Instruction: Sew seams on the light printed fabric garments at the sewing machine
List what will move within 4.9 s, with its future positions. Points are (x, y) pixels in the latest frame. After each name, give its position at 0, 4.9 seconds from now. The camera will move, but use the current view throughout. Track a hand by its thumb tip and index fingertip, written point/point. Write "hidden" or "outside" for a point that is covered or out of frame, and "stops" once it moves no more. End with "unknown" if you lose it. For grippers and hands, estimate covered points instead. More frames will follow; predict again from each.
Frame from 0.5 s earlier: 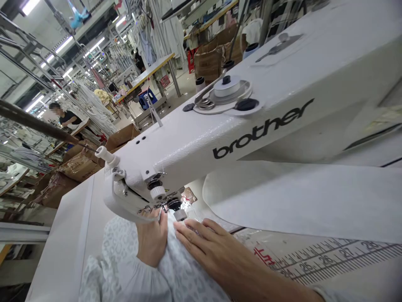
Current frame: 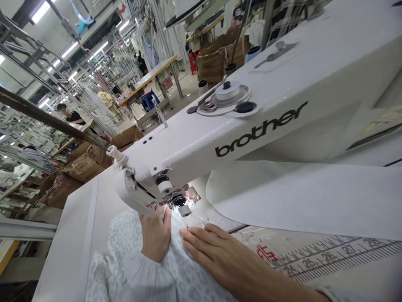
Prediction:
light leopard-print garment panel: (157, 260) outside
white curved fabric facing piece: (300, 197) (302, 262)
right hand: (199, 249)/(184, 244) (290, 270)/(255, 244)

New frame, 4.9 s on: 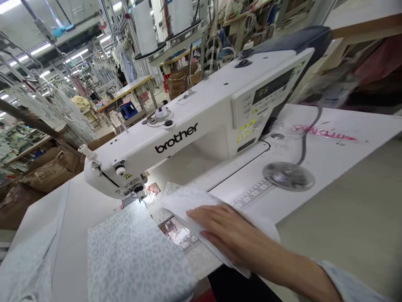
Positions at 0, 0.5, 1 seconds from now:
white curved fabric facing piece: (210, 220) (216, 227) (211, 220)
right hand: (203, 225)/(188, 214) (213, 228)/(200, 220) (223, 217)/(206, 210)

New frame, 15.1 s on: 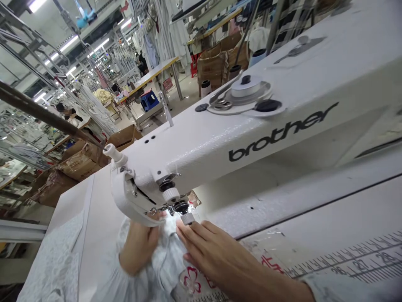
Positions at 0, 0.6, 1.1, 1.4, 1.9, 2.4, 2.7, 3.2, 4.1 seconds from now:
light leopard-print garment panel: (160, 256) (156, 244) (148, 250) (151, 283) (162, 257) (168, 267) (169, 263) (173, 268) (166, 269)
left hand: (158, 219)/(168, 219) (157, 219)/(167, 215) (160, 229)/(163, 218) (174, 291)/(166, 258) (153, 211)/(156, 211) (167, 233)/(162, 213) (165, 215)/(163, 215) (170, 231)/(170, 218) (173, 232)/(181, 228)
right hand: (181, 248)/(178, 235) (185, 239)/(180, 234) (185, 236)/(179, 230) outside (193, 268)/(179, 239) (200, 276)/(182, 240) (191, 245)/(182, 227) (190, 237)/(185, 226) (194, 239)/(194, 237)

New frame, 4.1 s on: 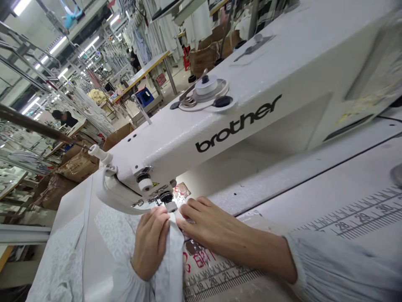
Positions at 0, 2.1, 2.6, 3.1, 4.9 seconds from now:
light leopard-print garment panel: (160, 256) hidden hidden outside hidden

